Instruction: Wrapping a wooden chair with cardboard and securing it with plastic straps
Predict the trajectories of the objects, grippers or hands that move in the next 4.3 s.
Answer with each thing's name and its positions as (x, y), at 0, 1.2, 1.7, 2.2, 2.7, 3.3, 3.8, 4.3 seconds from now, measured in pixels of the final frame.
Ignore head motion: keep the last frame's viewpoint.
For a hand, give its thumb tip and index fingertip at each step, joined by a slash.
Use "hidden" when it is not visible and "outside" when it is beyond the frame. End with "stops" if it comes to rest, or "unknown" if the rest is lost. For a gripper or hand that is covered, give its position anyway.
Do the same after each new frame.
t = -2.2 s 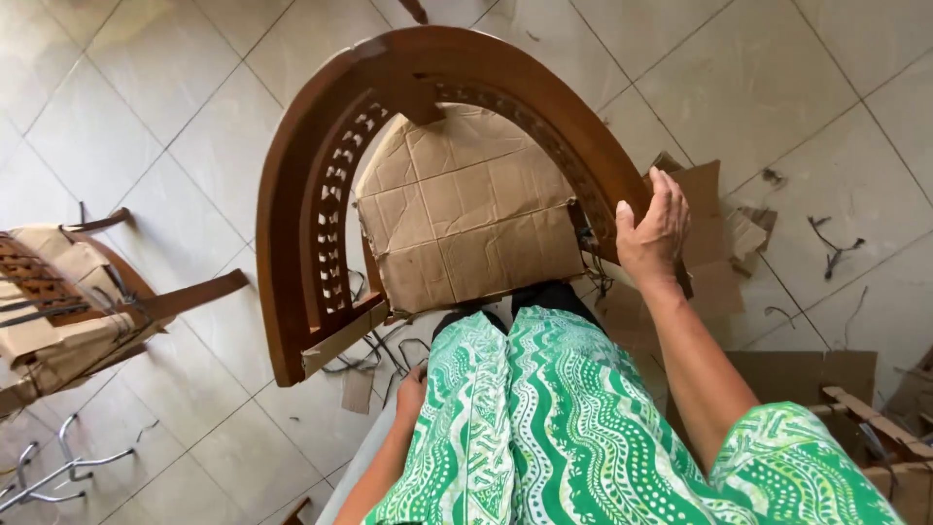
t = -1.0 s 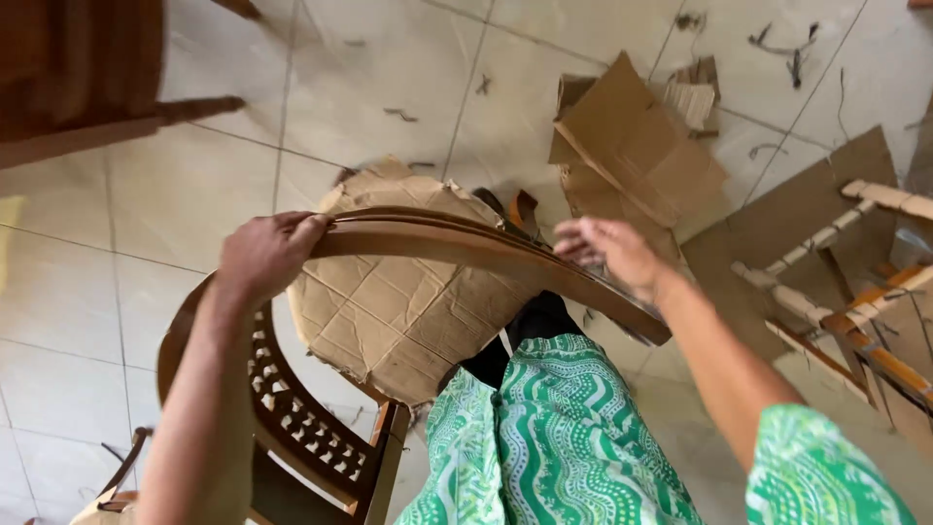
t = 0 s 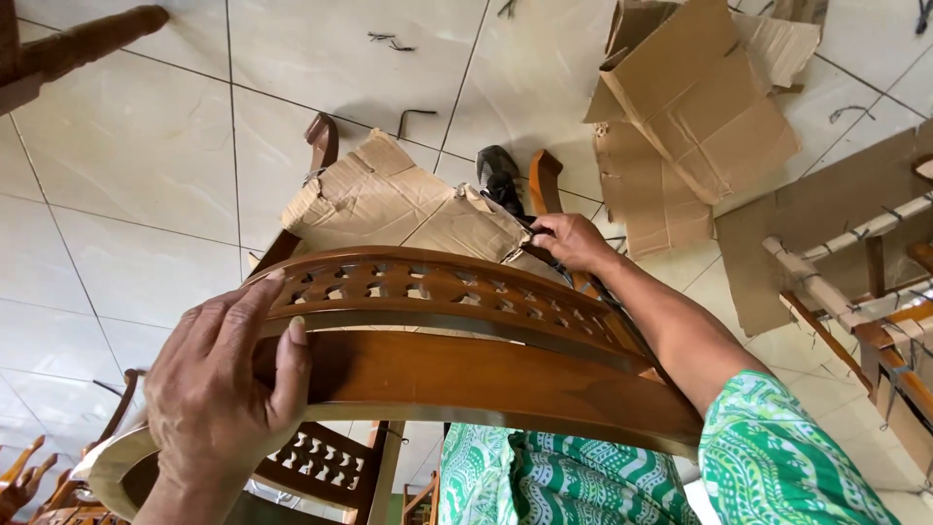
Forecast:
long black plastic strap: (531, 230) (482, 177) (433, 137) (350, 148) (304, 181) (295, 196) (308, 185) (313, 189)
left hand: (291, 321)/(269, 275) (299, 325)/(276, 272) (307, 322)/(277, 270) (303, 321)/(266, 261) (278, 332)/(246, 271) (209, 326)/(230, 299) (272, 211)/(281, 166) (268, 222)/(276, 207)
right hand: (537, 237)/(533, 230) (497, 194)/(500, 200) (442, 134)/(448, 144) (377, 131)/(373, 131) (303, 179)/(285, 168) (301, 191)/(260, 176) (305, 191)/(282, 180) (220, 401)/(206, 374)

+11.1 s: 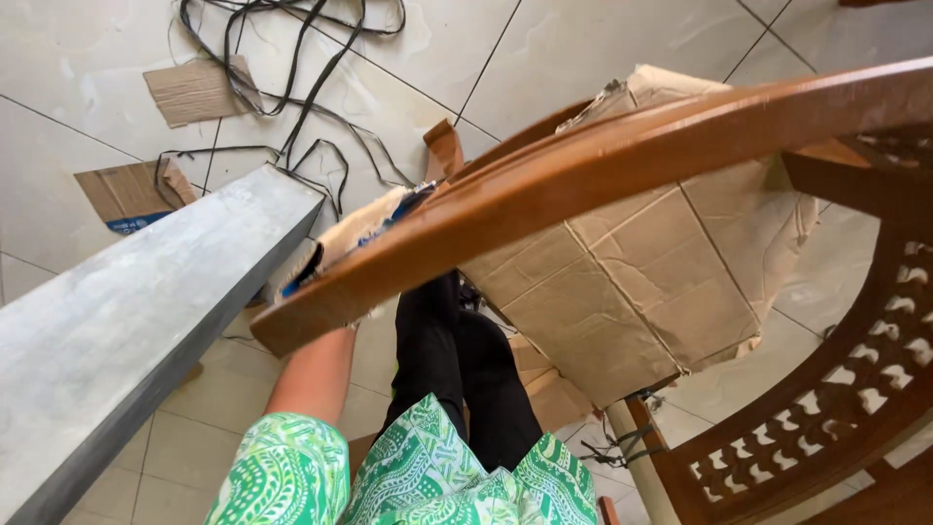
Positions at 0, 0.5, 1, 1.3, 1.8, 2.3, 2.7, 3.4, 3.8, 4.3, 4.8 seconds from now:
long black plastic strap: hidden (407, 242) (414, 250) (439, 280) (483, 337) (541, 391) (567, 457) (579, 449) (583, 449) (578, 430) (564, 389)
left hand: (397, 224)/(401, 225) (393, 227)/(400, 242) (419, 264)/(422, 271) (445, 291)/(452, 305) (455, 286)/(463, 296) (521, 410)/(542, 398) (556, 449)/(560, 441) (570, 452)/(549, 447) (565, 450)/(555, 441) (551, 412)/(574, 412) (567, 378)/(599, 390)

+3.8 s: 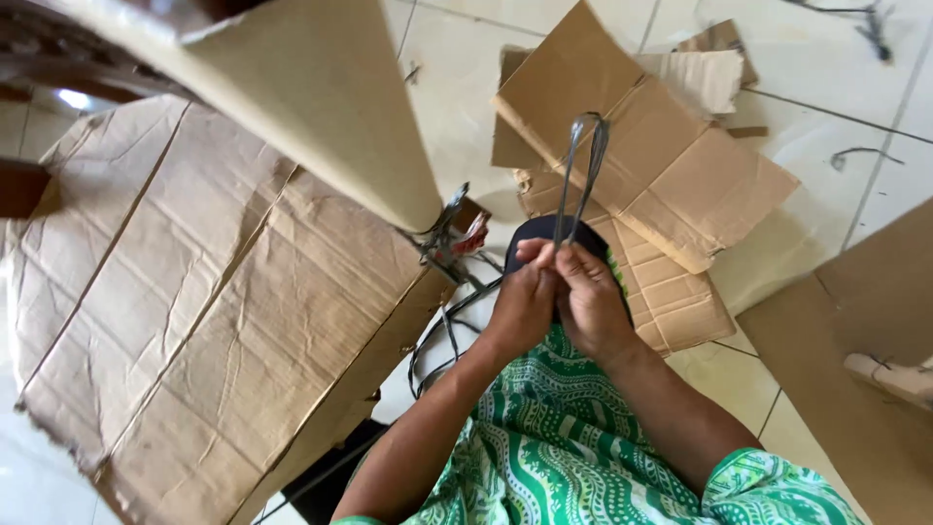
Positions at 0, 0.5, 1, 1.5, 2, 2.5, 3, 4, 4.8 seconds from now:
long black plastic strap: (566, 219) (529, 237) (453, 284) (434, 282) (317, 162) (291, 235) (224, 259) (115, 298) (129, 326)
left hand: (559, 266)/(569, 276) (461, 321)/(422, 295) (408, 298)/(383, 255) (288, 202)/(252, 188) (246, 170)/(261, 189) (142, 255)/(158, 270) (73, 306)/(105, 312) (42, 345)/(49, 348) (41, 368)/(37, 364)
right hand: (565, 243)/(543, 259) (555, 202)/(542, 233) (471, 163)/(461, 153) (429, 129)/(412, 122) (504, 130)/(491, 120) (498, 138)/(495, 118) (514, 186)/(524, 179) (140, 242)/(176, 235) (185, 299)/(218, 291)

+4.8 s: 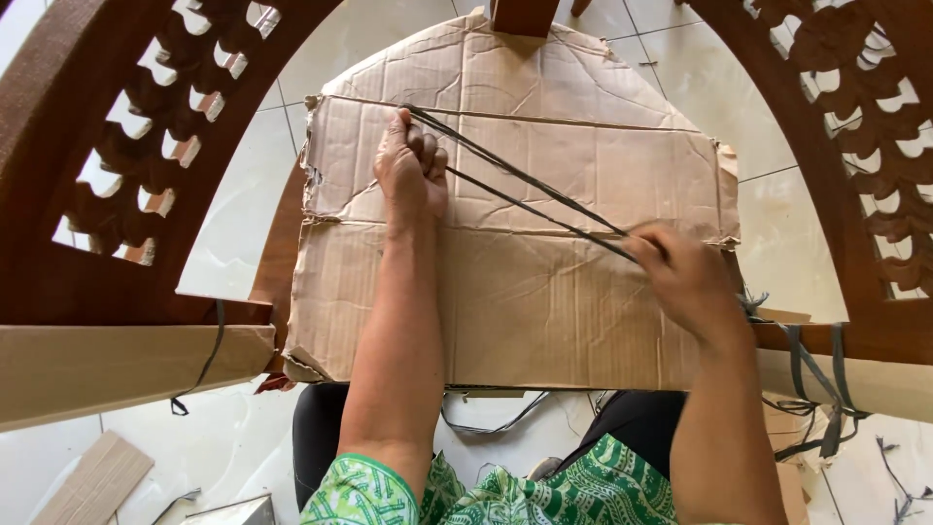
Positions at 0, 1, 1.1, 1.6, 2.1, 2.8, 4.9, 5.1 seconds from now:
long black plastic strap: (525, 190) (560, 239) (560, 237) (597, 233) (628, 220) (630, 154) (622, 144) (621, 141)
left hand: (389, 114)/(402, 113) (365, 99)/(384, 103) (375, 96)/(397, 99) (488, 118)/(492, 110) (544, 151)/(534, 127) (538, 147)/(530, 124) unknown
right hand: (631, 242)/(625, 254) (448, 157)/(441, 178) (467, 143)/(457, 162) (577, 111)/(557, 111) (622, 95)/(607, 87) (579, 13)/(570, 15) (553, 26)/outside (555, 26)/outside

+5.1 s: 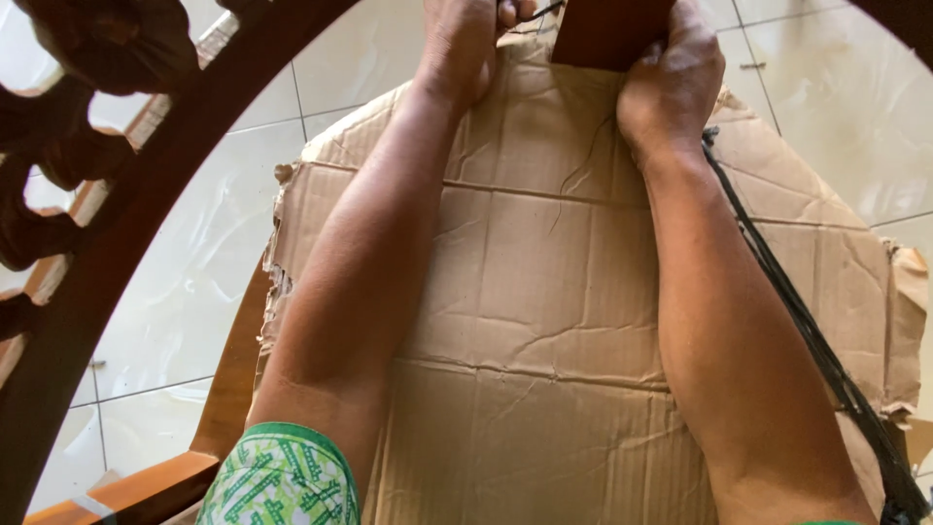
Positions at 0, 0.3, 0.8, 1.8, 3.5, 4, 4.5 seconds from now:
long black plastic strap: (755, 245) (754, 242) (766, 218) (740, 194) (484, 304) (461, 388) (440, 392)
left hand: outside (485, 7)/outside (484, 54)/(466, 102) (367, 44)/(371, 79) (444, 343)/(462, 326) outside outside
right hand: (662, 58)/(644, 1) (666, 39)/(655, 5) (680, 51)/outside (477, 150)/(484, 130) unknown

